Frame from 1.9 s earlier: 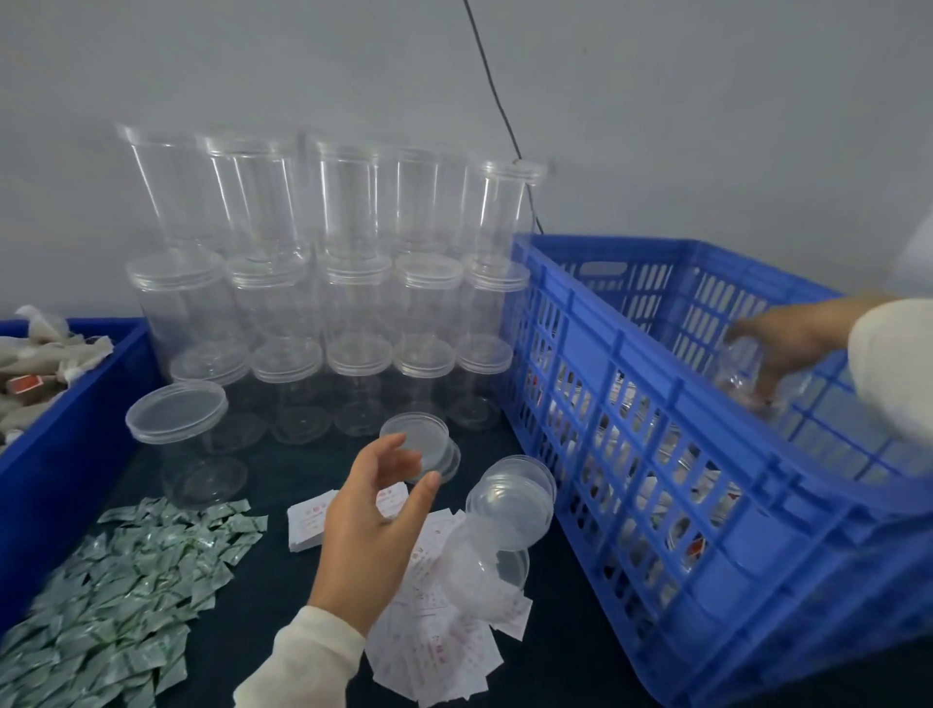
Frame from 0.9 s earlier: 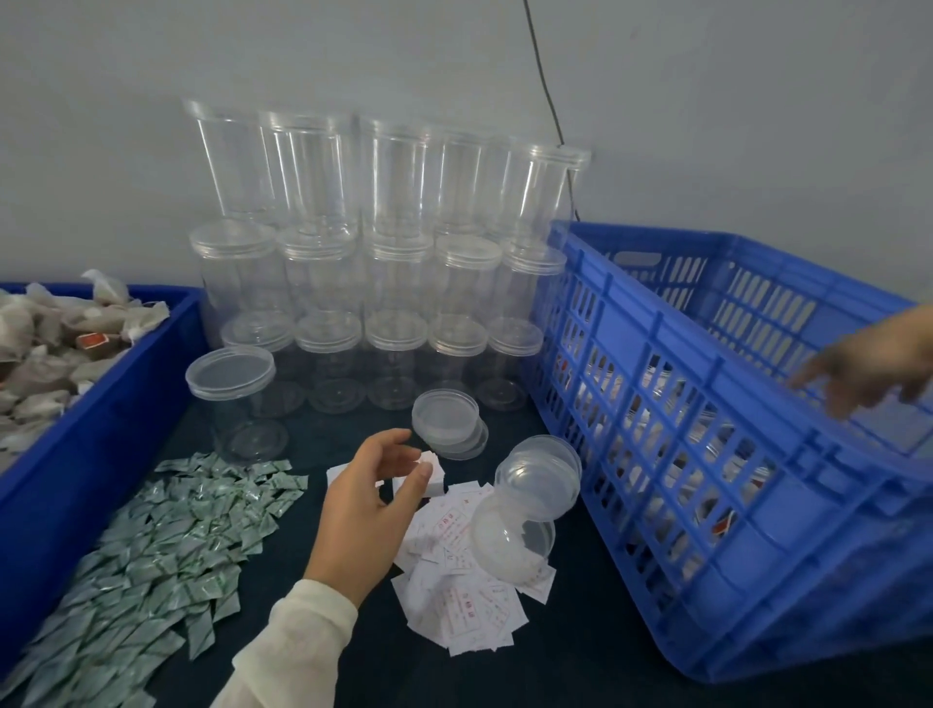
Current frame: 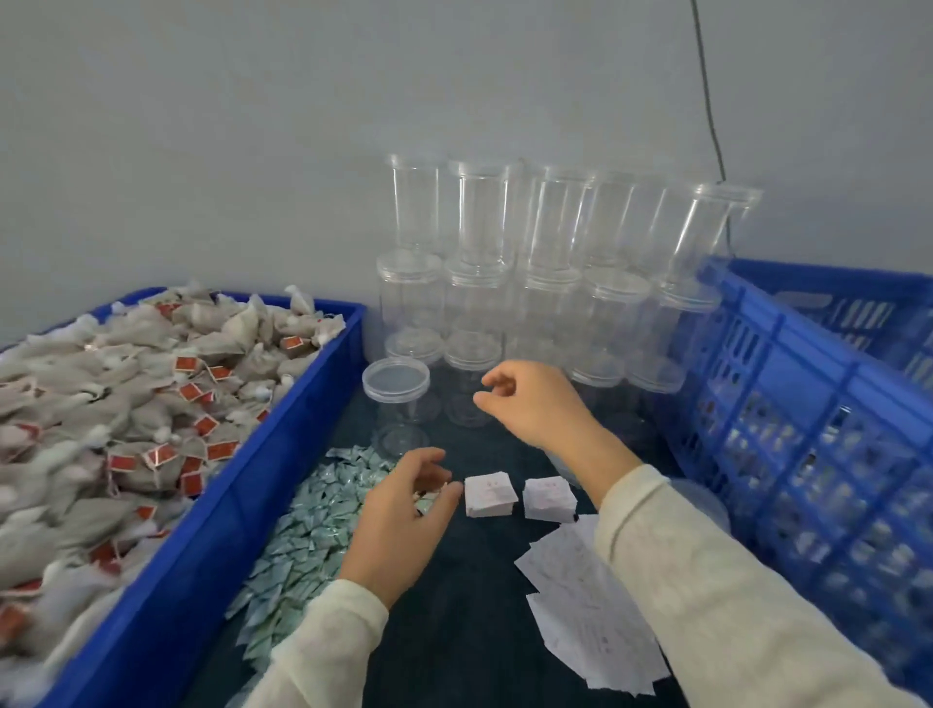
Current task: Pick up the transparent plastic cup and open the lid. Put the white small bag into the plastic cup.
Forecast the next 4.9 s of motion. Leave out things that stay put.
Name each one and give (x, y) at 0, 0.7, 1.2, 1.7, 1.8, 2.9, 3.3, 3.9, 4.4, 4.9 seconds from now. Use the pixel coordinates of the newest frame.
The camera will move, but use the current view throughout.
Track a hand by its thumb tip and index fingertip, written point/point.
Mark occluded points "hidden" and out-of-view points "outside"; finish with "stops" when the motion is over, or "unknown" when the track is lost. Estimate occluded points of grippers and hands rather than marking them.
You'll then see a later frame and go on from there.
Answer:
clear plastic cup: (399, 415) (400, 413) (415, 452) (403, 488) (402, 488) (431, 544) (394, 501) (411, 517) (383, 500) (368, 503)
clear plastic lid: (395, 378) (389, 364) (416, 397) (447, 475) (447, 475) (451, 487) (458, 497) (479, 465) (496, 422) (488, 442)
left hand: (457, 486)/(450, 455) (387, 442)/(375, 416) (464, 497)/(375, 406) (425, 554)/(404, 464) (425, 555)/(403, 463) (475, 562)/(441, 470) (407, 538)/(413, 455) (441, 573)/(391, 450) (426, 560)/(363, 453) (414, 558)/(345, 457)
right hand: (472, 398)/(479, 387) (358, 385)/(401, 341) (376, 404)/(429, 383) (426, 430)/(438, 441) (428, 429)/(435, 443) (436, 502)/(406, 448) (447, 436)/(457, 546) (496, 507)/(453, 420) (477, 432)/(515, 426) (476, 451)/(513, 439)

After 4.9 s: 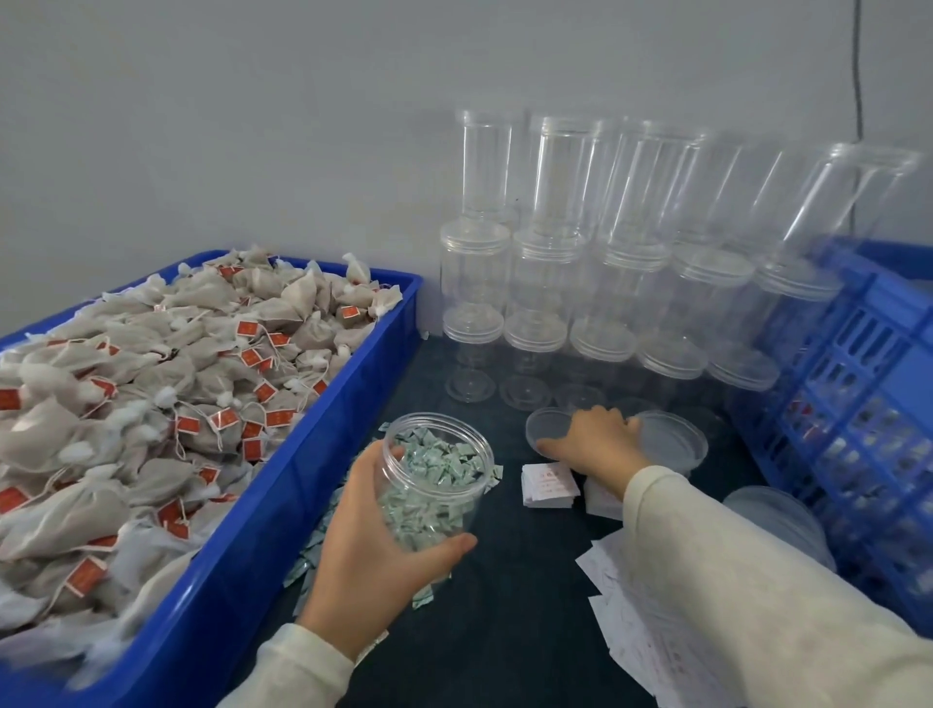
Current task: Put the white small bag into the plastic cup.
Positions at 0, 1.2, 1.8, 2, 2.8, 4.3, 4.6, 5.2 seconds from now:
clear plastic cup: (430, 488) (185, 452) (182, 447) (183, 449) (230, 437) (243, 431) (241, 425) (211, 418)
clear plastic lid: (554, 431) (532, 430) stops
white tea bag: hidden hidden hidden hidden (200, 358) (236, 481) (232, 474) (208, 468)
left hand: (481, 553)/(410, 439) (277, 481)/(163, 384) (271, 468)/(166, 388) (270, 466)/(156, 384) (300, 462)/(183, 375) (320, 490)/(210, 369) (324, 497)/(218, 380) (302, 483)/(184, 375)

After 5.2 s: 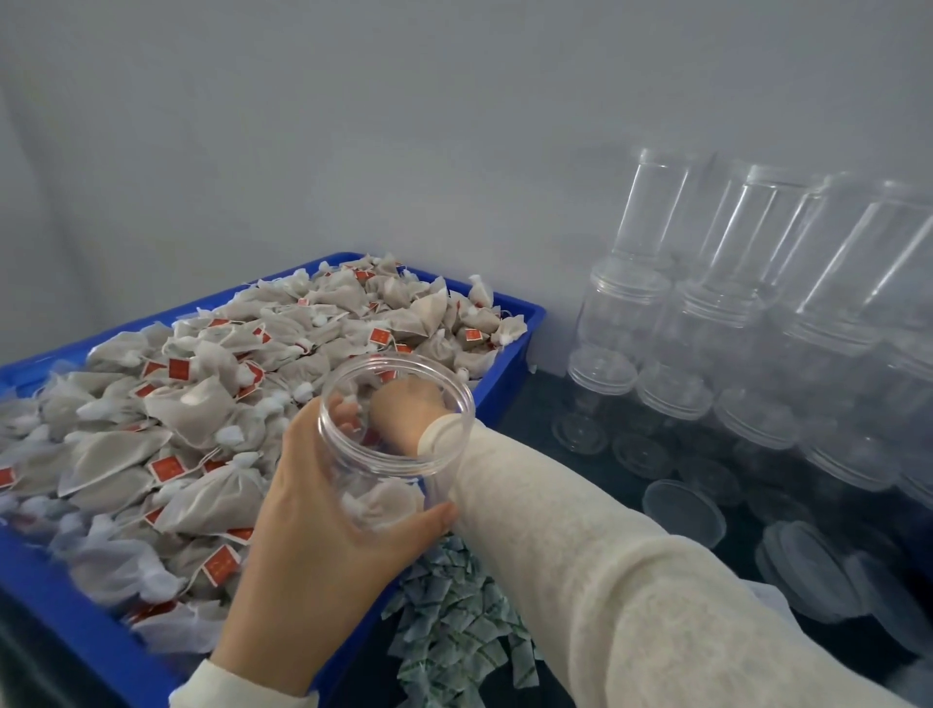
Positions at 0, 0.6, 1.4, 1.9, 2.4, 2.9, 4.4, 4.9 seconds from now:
clear plastic cup: (392, 448) (397, 447) (404, 459) (401, 457) (400, 469) (391, 476) (399, 449) (401, 450)
white tea bag: hidden hidden (420, 331) (404, 165) (397, 405) (378, 460) (398, 500) (395, 499)
left hand: (470, 541)/(376, 397) (475, 539)/(378, 399) (478, 543)/(376, 396) (478, 542)/(371, 386) (471, 530)/(365, 391) (463, 515)/(363, 394) (472, 533)/(361, 387) (482, 533)/(379, 392)
right hand: (380, 415)/(383, 416) (368, 424)/(382, 419) (400, 320)/(397, 303) (388, 132)/(403, 147) (381, 395)/(376, 362) (371, 401)/(371, 419) (448, 383)/(466, 393) unknown

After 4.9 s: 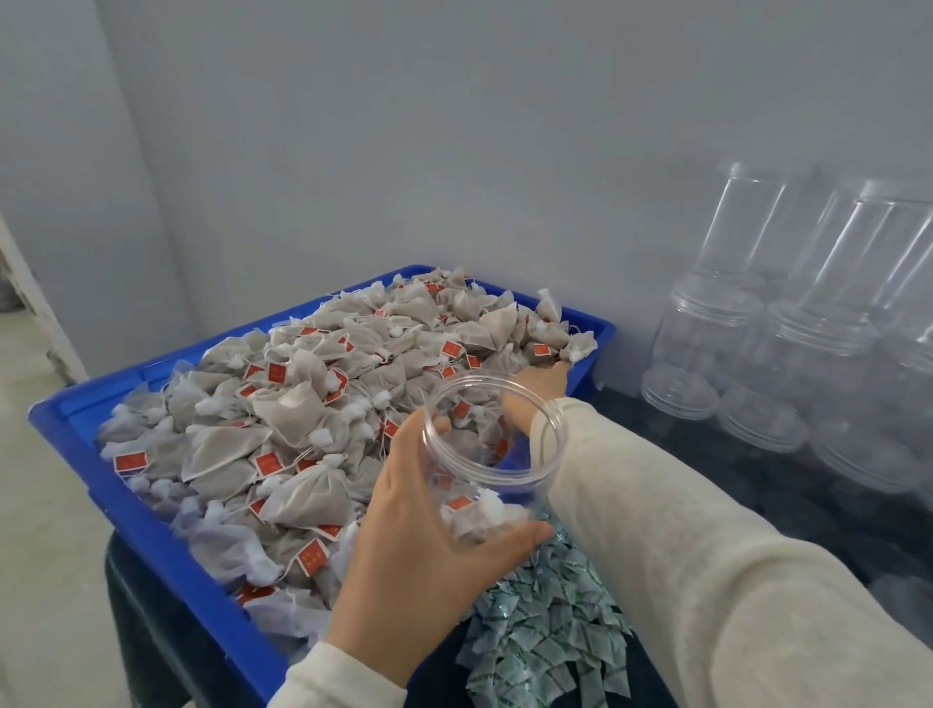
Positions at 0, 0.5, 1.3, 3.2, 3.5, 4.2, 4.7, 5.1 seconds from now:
clear plastic cup: (490, 467) (492, 465) (493, 471) (503, 482) (497, 478) (496, 466) stops
white tea bag: hidden (511, 409) (521, 233) (461, 495) (457, 498) (455, 489) stops
left hand: (568, 556)/(470, 410) (571, 558)/(466, 407) (571, 557)/(467, 407) (573, 558)/(488, 425) (574, 561)/(481, 421) (576, 564)/(459, 404) (574, 562)/(464, 404) (577, 564)/(469, 408)

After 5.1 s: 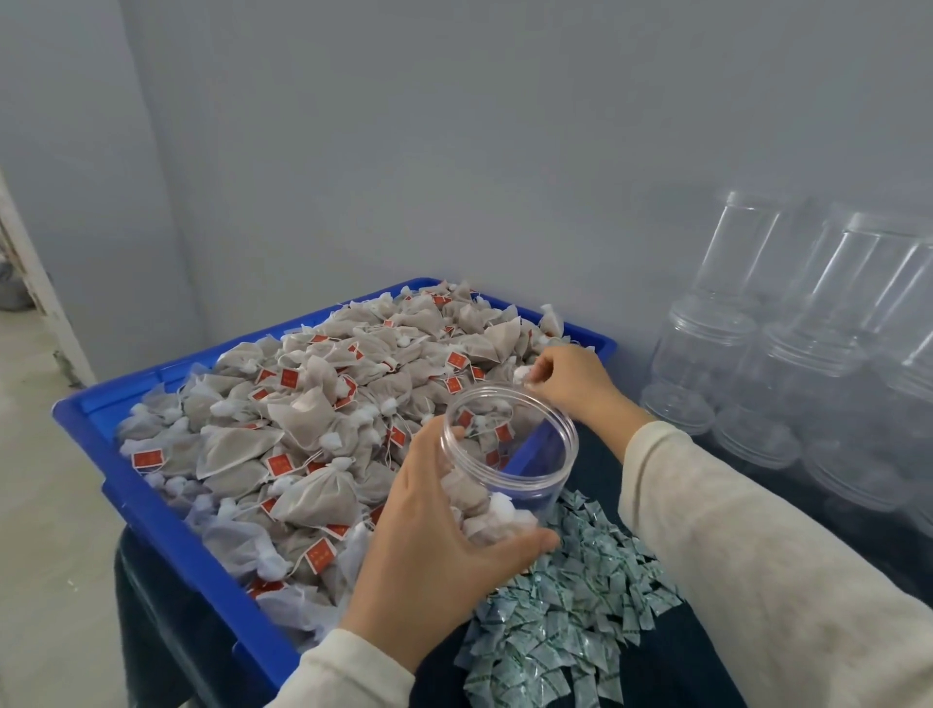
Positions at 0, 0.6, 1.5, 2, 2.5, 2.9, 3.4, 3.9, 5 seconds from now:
clear plastic cup: (503, 472) (507, 471) (508, 485) (520, 492) (516, 486) (512, 480) stops
white tea bag: (500, 520) (501, 522) (506, 528) (513, 535) (511, 532) (509, 529) stops
white tea bag: (526, 394) (541, 286) (509, 466) (516, 475) (524, 487) (522, 482) stops
white tea bag: hidden hidden hidden hidden hidden hidden hidden (511, 410) (508, 372)
left hand: (574, 562)/(477, 414) (573, 567)/(473, 412) (568, 562)/(492, 425) (574, 582)/(493, 416) (571, 567)/(498, 433) (582, 577)/(490, 419) (576, 568)/(487, 418) (582, 571)/(491, 417) (570, 556)/(486, 421)
right hand: (517, 388)/(527, 383) (520, 293)/(519, 259) (505, 432)/(522, 443) (514, 480)/(495, 468) (501, 434)/(497, 456) (509, 397)/(513, 408) unknown

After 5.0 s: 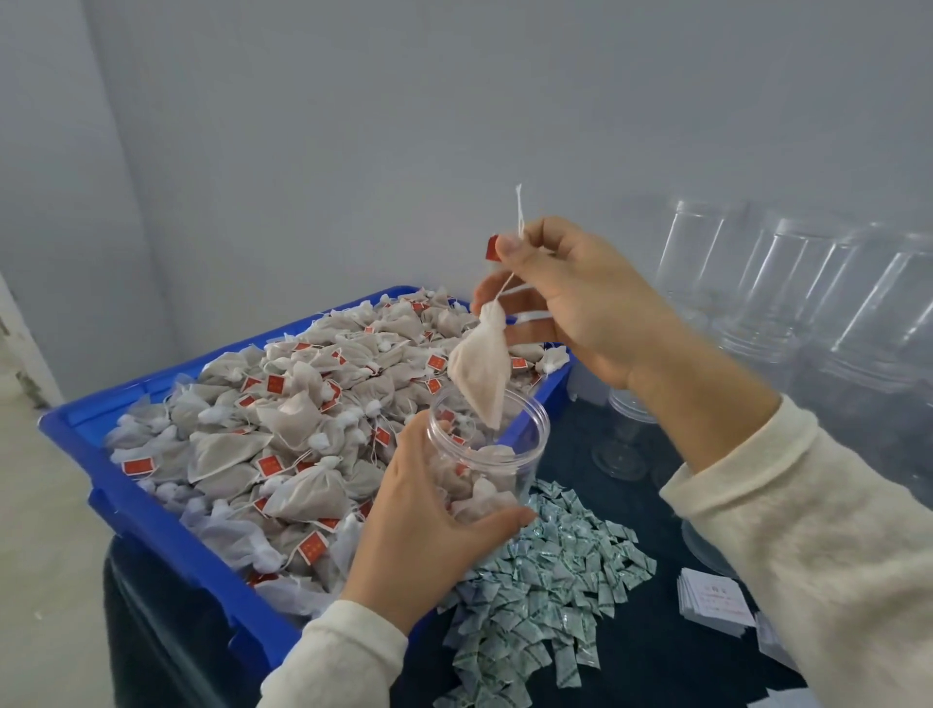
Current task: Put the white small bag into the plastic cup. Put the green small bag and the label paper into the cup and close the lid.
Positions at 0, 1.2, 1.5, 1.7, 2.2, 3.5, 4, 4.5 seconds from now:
clear plastic cup: (484, 460) (497, 475) (506, 483) (507, 478) (588, 574) (634, 696) outside outside
white tea bag: (481, 365) (497, 482) (500, 511) (508, 494) (583, 582) outside outside outside
small green sachet: hidden hidden hidden hidden hidden (695, 651) outside hidden
left hand: (541, 526)/(464, 411) (549, 552)/(477, 412) (553, 567)/(476, 415) (551, 558)/(484, 422) (629, 667)/(562, 503) outside/(614, 623) outside/(706, 685) outside/(694, 668)
right hand: (497, 234)/(493, 260) (485, 465)/(498, 489) (510, 486)/(477, 521) (563, 445)/(536, 434) (607, 644)/(591, 620) (688, 671)/(706, 670) outside/(652, 696) (738, 616)/(732, 587)

